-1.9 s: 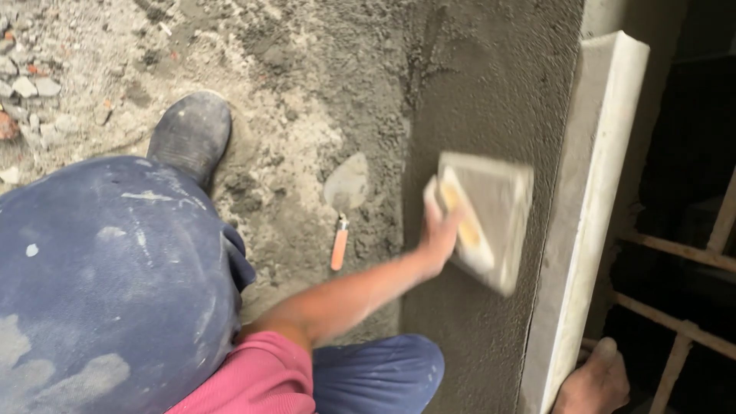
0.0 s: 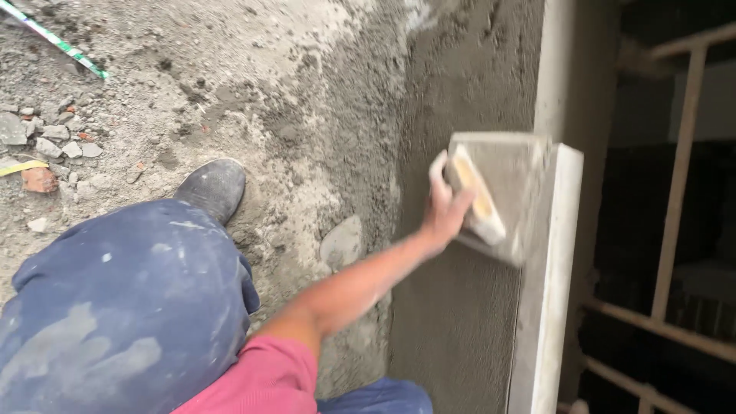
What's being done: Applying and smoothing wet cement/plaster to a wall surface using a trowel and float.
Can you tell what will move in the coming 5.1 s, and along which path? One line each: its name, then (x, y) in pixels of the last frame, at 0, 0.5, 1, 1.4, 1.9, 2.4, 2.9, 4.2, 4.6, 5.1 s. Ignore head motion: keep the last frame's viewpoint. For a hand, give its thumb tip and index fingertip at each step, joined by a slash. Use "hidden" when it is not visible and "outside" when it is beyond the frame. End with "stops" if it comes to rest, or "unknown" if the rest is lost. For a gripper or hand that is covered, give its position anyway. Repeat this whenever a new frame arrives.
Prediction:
square plastering float: (495, 195) (419, 161) (377, 292) (370, 269) (362, 267) (366, 268) (351, 260) stops
long metal straightedge: hidden hidden (500, 300) (512, 341) (543, 317) (544, 232) (535, 216) stops
left hand: (473, 190)/(444, 155) (411, 151)/(404, 149) (365, 286)/(343, 273) (353, 266)/(333, 264) (346, 263)/(323, 265) (349, 265)/(329, 264) (334, 259)/(306, 255) (340, 260)/(315, 252) stops

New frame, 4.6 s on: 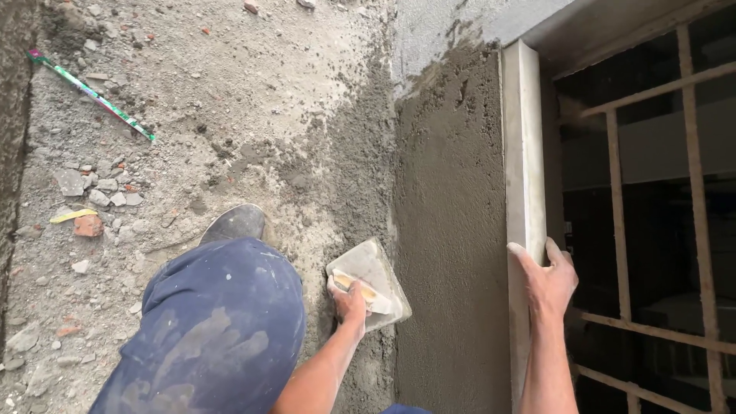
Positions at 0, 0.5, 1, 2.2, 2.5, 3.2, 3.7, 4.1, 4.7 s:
square plastering float: (369, 285) (367, 286) (366, 284) (376, 287) (375, 285) (370, 283) (406, 290) (476, 331) (478, 329)
long metal straightedge: (526, 225) (524, 223) (524, 222) (523, 232) (525, 229) (530, 222) (532, 227) (533, 239) (536, 233)
left hand: (356, 284)/(329, 279) (353, 283)/(327, 284) (353, 281)/(327, 282) (363, 282)/(341, 278) (360, 281)/(345, 281) (358, 278)/(340, 276) (399, 283)/(376, 269) (464, 330)/(440, 290) (470, 330)/(441, 288)
right hand: (510, 246)/(551, 243) (508, 248)/(549, 244) (509, 250)/(549, 243) (509, 251)/(549, 241) (510, 250)/(540, 244) (516, 247)/(551, 238) (529, 234)/(542, 238) (550, 230)/(544, 242) (529, 226)/(540, 238)

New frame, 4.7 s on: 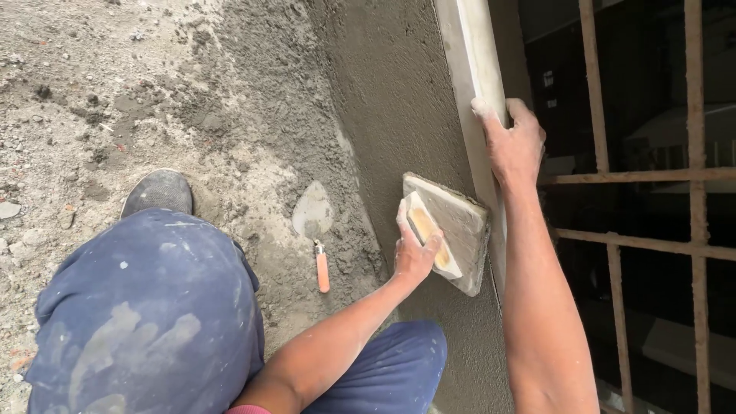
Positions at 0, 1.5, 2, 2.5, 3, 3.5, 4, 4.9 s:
square plastering float: (446, 231) (362, 39) (426, 166) outside (392, 101) outside (422, 74) (350, 88)
long metal straightedge: (484, 109) (462, 92) (457, 109) (459, 96) (469, 96) (477, 105) stops
left hand: (438, 235)/(400, 201) (351, 30)/(322, 9) (409, 166)/(375, 122) outside (378, 95)/(353, 76) outside (411, 63)/(390, 38) (330, 76)/(334, 89)
right hand: (473, 105)/(491, 114) (493, 102)/(482, 121) (502, 122)/(488, 130) (498, 105)/(490, 106) (505, 101)/(498, 119) (513, 110)/(506, 133) (510, 109)/(502, 128) (511, 101)/(506, 134)

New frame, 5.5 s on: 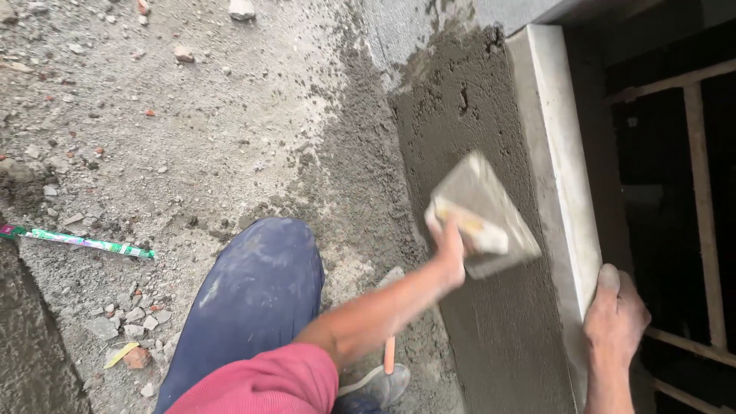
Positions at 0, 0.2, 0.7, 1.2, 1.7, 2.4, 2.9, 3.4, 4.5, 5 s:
square plastering float: (483, 219) (454, 113) (411, 117) (426, 196) (413, 224) (267, 192) (271, 198) (270, 199) (271, 205) (270, 210)
pointed trowel with orange handle: (391, 313) (391, 313) (391, 313) (391, 313) (391, 313) (391, 313) (399, 308) (369, 237) (400, 250) (411, 125)
long metal straightedge: (573, 230) (571, 217) (563, 207) (563, 221) (568, 254) (590, 223) stops
left hand: (450, 213)/(436, 205) (426, 109)/(411, 99) (395, 106)/(391, 108) (409, 186)/(408, 190) (395, 215)/(378, 204) (275, 193)/(288, 159) (293, 192)/(289, 161) (294, 196)/(280, 169) (297, 202)/(282, 174) (296, 204)/(281, 176)
right hand: (610, 268)/(600, 283) (606, 261)/(596, 285) (602, 259)/(595, 273) (600, 262)/(592, 279) (606, 275)/(608, 281) (438, 312)/(445, 309) (392, 314)/(402, 318) (365, 253)/(368, 255) (396, 264)/(402, 268) (405, 141)/(406, 145)

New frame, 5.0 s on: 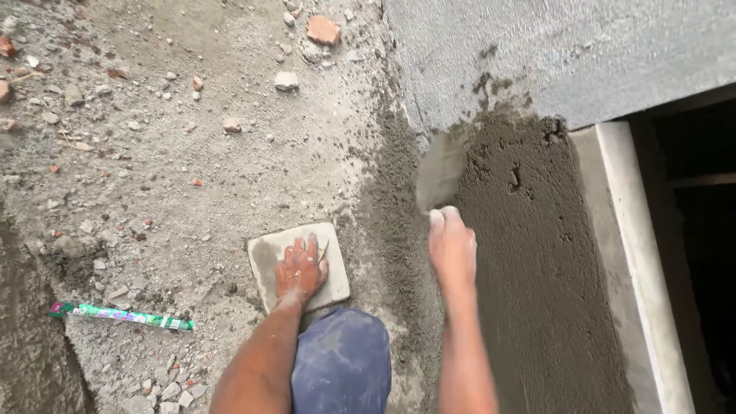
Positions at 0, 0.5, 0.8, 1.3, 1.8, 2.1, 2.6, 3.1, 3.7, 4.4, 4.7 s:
pointed trowel with orange handle: (440, 190) (408, 221) (445, 214) (445, 250) (365, 209) (363, 197) (455, 185) (510, 201) (520, 220) (454, 218) (489, 212)
left hand: (325, 263)/(311, 234) (326, 266)/(312, 236) (326, 262)/(313, 233) (324, 261)/(310, 231) (319, 255)/(304, 227) stops
right hand: (437, 212)/(438, 214) (390, 246)/(386, 255) (414, 228)/(418, 236) (420, 271)/(434, 274) (351, 243)/(351, 238) (343, 227)/(349, 225) (426, 200)/(426, 206) (476, 225)/(472, 229) (491, 248)/(487, 247) (430, 236)/(430, 238) (453, 233)/(451, 235)

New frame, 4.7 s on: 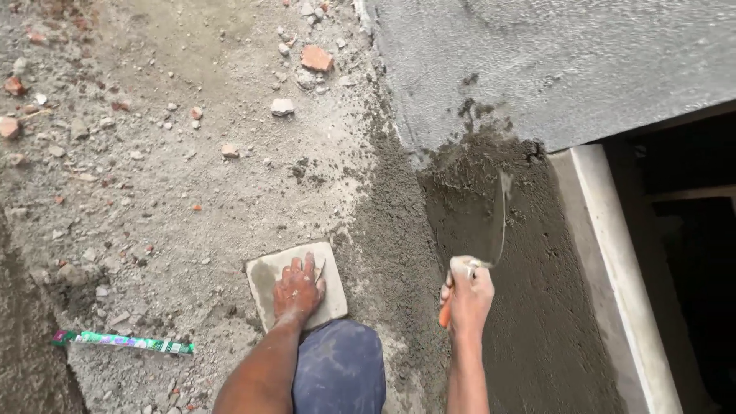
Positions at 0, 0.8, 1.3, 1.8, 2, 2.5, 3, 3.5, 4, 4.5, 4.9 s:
pointed trowel with orange handle: (492, 239) (532, 246) (447, 233) (503, 244) (453, 248) (434, 221) (427, 261) (477, 285) (472, 321) (435, 284) (443, 294)
right hand: (458, 263)/(456, 264) (491, 272)/(485, 271) (425, 247)/(425, 256) (463, 266)/(462, 270) (432, 271)/(431, 270) (417, 235)/(416, 242) (414, 279)/(413, 280) (453, 307)/(451, 309) (463, 340)/(461, 349) (415, 301)/(416, 305) (429, 314)/(429, 315)

